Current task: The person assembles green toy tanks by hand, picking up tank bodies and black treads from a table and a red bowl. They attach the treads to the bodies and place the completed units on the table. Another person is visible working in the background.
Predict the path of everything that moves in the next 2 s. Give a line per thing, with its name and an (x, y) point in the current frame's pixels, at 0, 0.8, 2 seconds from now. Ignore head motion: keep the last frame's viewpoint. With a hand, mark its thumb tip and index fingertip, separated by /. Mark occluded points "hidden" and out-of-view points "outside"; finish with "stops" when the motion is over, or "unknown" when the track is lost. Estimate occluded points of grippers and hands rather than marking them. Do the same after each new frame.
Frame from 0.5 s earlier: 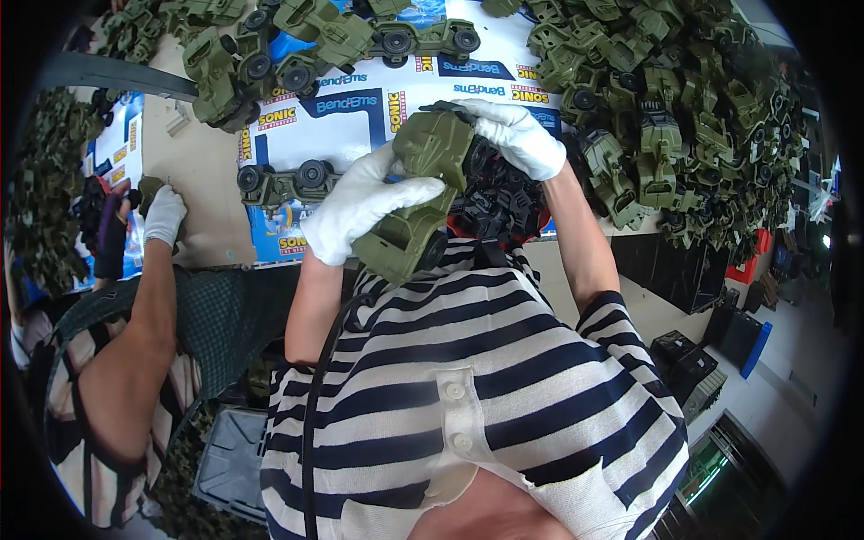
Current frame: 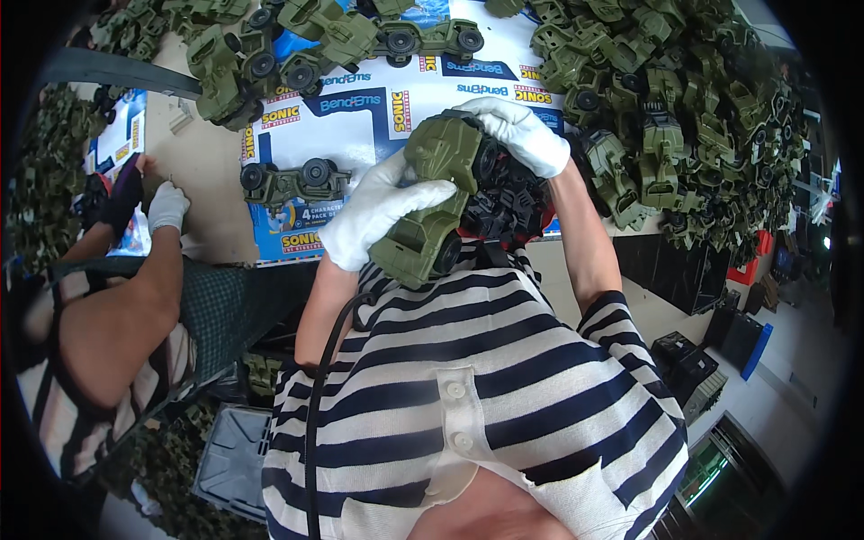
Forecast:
green toy vehicle body with black wheels: (432, 197) (428, 216) (690, 191)
small black plastic part: (462, 117) (420, 145) hidden
left hand: (451, 190)/(441, 142) (418, 157)/(410, 133) (439, 146)/(425, 124)
right hand: (484, 116)/(458, 111) (431, 151)/(429, 134) (687, 211)/(684, 206)

